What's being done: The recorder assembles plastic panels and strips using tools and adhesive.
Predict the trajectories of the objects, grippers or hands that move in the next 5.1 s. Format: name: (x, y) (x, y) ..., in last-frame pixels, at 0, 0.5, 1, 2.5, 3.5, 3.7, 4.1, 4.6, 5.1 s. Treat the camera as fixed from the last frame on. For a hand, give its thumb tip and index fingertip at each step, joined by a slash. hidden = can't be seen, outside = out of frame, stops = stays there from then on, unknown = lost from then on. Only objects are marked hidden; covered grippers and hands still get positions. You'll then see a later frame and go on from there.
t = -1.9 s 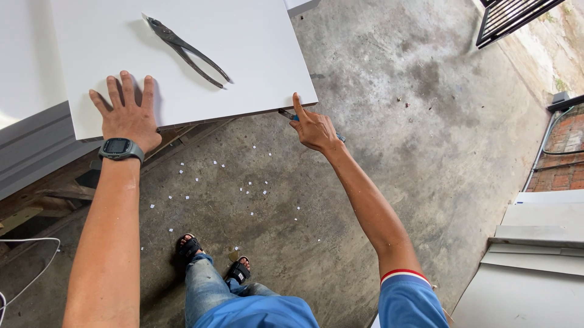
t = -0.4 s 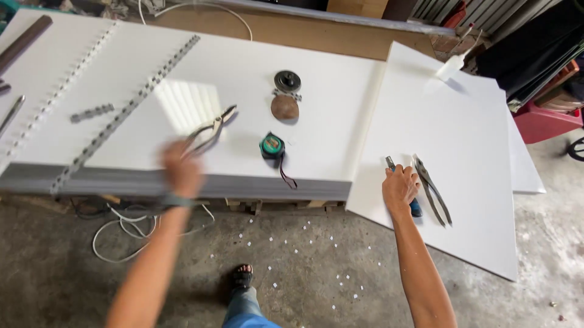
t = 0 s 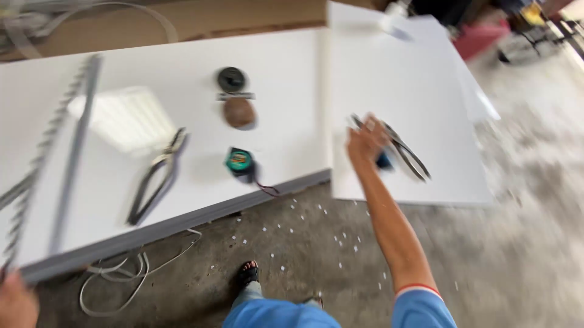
long grey notched plastic strip: (46, 153) (314, 214) (439, 267) (434, 208) (432, 207) (432, 208) (435, 208) (435, 204) (443, 209)
left hand: (23, 274)/(18, 268) (205, 283)/(208, 267) (304, 281)/(304, 271) (321, 201)/(316, 197) (358, 201)/(323, 187) (357, 205)/(339, 186) (360, 204)/(342, 185) (364, 205)/(341, 187) (393, 209)/(370, 186)
right hand: (351, 130)/(372, 116) (437, 228)/(411, 196) (480, 252)/(469, 245) (463, 206)/(456, 205) (467, 203)/(455, 204) (442, 214)/(429, 219) (400, 211)/(420, 190) stops

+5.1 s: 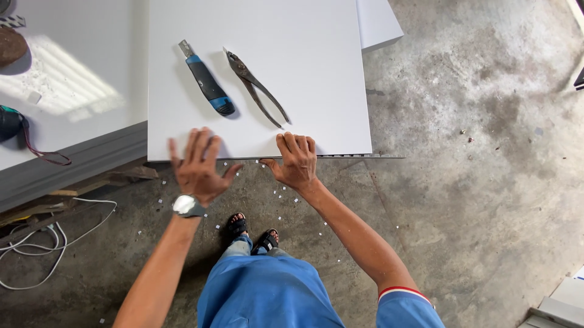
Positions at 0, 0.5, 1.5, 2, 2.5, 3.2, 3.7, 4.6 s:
left hand: (243, 160)/(213, 135) (250, 158)/(224, 139) (263, 158)/(229, 139) (264, 158)/(234, 141) (258, 155)/(258, 150) (191, 152)/(156, 153) (176, 155)/(144, 158) (326, 163)/(305, 141)
right hand: (258, 160)/(280, 137) (274, 162)/(294, 138) (270, 157)/(298, 142) (274, 159)/(299, 140) (284, 157)/(292, 136) (303, 159)/(314, 134) (371, 162)/(371, 145) (360, 163)/(366, 157)

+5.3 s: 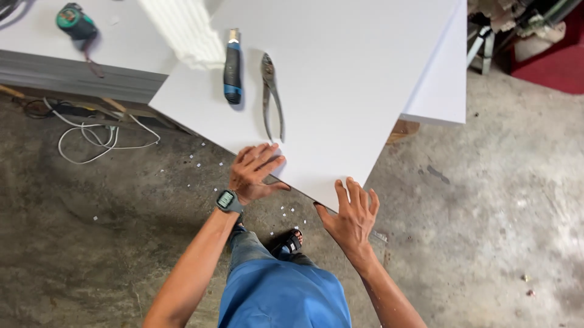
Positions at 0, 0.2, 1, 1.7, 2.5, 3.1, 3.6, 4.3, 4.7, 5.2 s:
long grey notched plastic strip: (274, 178) (266, 170) (258, 161) (255, 174) (232, 192) (254, 185) (272, 162) (273, 168) (271, 165) (262, 163)
white glue bottle with thin nozzle: hidden hidden outside outside outside outside (247, 101) (257, 104) (254, 102) (252, 100)
left hand: (288, 184)/(280, 156) (254, 165)/(243, 134) (187, 114)/(164, 100) (171, 115)/(147, 108) (169, 137)/(156, 119) (178, 130)/(161, 127) (191, 113)/(180, 110) (166, 106)/(151, 96) stops
right hand: (319, 205)/(338, 184) (321, 205)/(340, 183) (318, 204)/(341, 158) outside outside outside (243, 109)/(248, 90) (256, 104)/(260, 90) stops

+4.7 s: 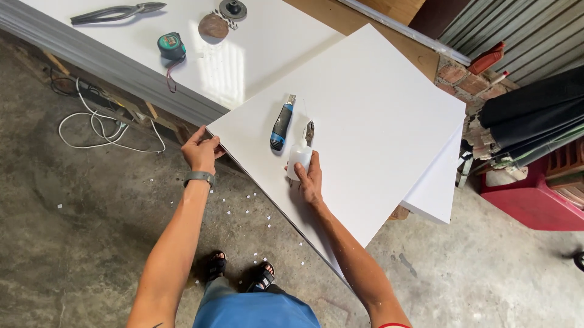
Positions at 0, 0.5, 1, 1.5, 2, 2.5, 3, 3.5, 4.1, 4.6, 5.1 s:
long grey notched plastic strip: (283, 214) (276, 210) (272, 206) (272, 203) (268, 200) (274, 209) (278, 212) (283, 213) (271, 212) (264, 208) (268, 211)
white glue bottle with thin nozzle: (299, 160) (298, 159) (299, 160) (302, 157) (310, 158) (365, 220) (366, 254) (365, 255) (347, 235) (352, 193) (351, 191)
left hand: (217, 137)/(205, 125) (215, 137)/(203, 126) (264, 188)/(264, 191) (261, 188)/(261, 195) (260, 189)/(262, 191) (287, 219)/(288, 222) (287, 218)/(290, 219) (290, 217)/(291, 219) (280, 210)/(276, 218) (276, 211)/(272, 204) (280, 214)/(275, 205)
right hand: (296, 162)/(301, 151) (294, 163)/(300, 151) (297, 163)/(301, 154) (301, 160)/(306, 152) (312, 157)/(312, 148) (366, 224)/(364, 206) (366, 260)/(364, 239) (366, 259)/(364, 241) (341, 242)/(352, 225) (338, 193)/(368, 191) (329, 271)/(327, 263)

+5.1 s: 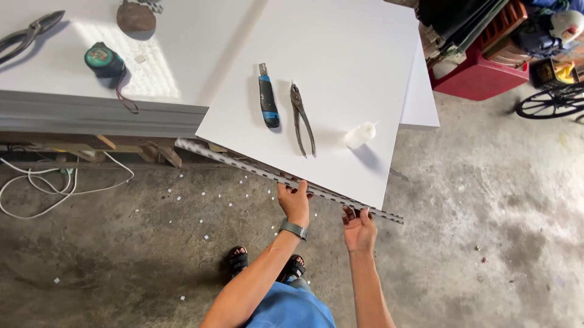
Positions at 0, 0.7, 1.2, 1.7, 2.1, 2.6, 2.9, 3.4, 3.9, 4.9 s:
long grey notched plastic strip: (290, 183) (297, 183) (301, 178) (302, 177) (300, 178) (301, 178) (296, 176) (293, 174) (297, 176) (300, 179)
left hand: (304, 181)/(295, 176) (203, 142)/(190, 128) (207, 136)/(196, 126) stops
right hand: (367, 208)/(361, 203) (379, 214)/(374, 212) (382, 207)/(377, 211) (380, 204)/(377, 209) (379, 208)/(377, 212) (381, 204)/(377, 210) (380, 205)/(375, 206) (380, 208)/(372, 205) (381, 208)/(374, 206) (343, 133)/(373, 124)

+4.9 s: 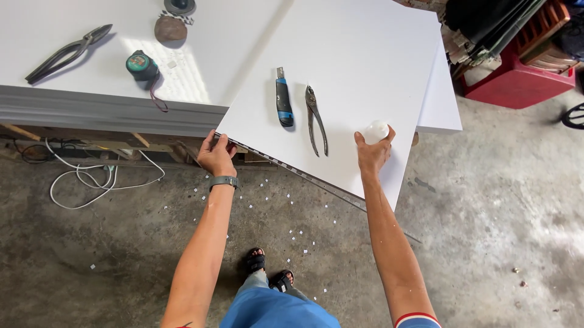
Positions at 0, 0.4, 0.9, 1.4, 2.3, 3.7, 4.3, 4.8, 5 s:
long grey notched plastic strip: (312, 180) (315, 182) (317, 181) (318, 182) (316, 182) (318, 183) (318, 183) (319, 183) (325, 186)
white glue bottle with thin nozzle: (375, 134) (341, 155) (281, 160) (273, 161) (269, 159) (265, 155) stops
left hand: (224, 135)/(214, 128) (222, 135)/(217, 130) (219, 138)/(219, 133) (225, 142)/(220, 132) (226, 144)/(220, 132) (235, 147)/(226, 140) (242, 150)/(241, 147) (248, 153)/(249, 152) (250, 151)/(252, 153)
right hand: (355, 135)/(386, 127) (323, 161)/(356, 143) (274, 171)/(285, 150) (267, 172)/(277, 153) (264, 170)/(275, 150) (260, 167)/(270, 147) stops

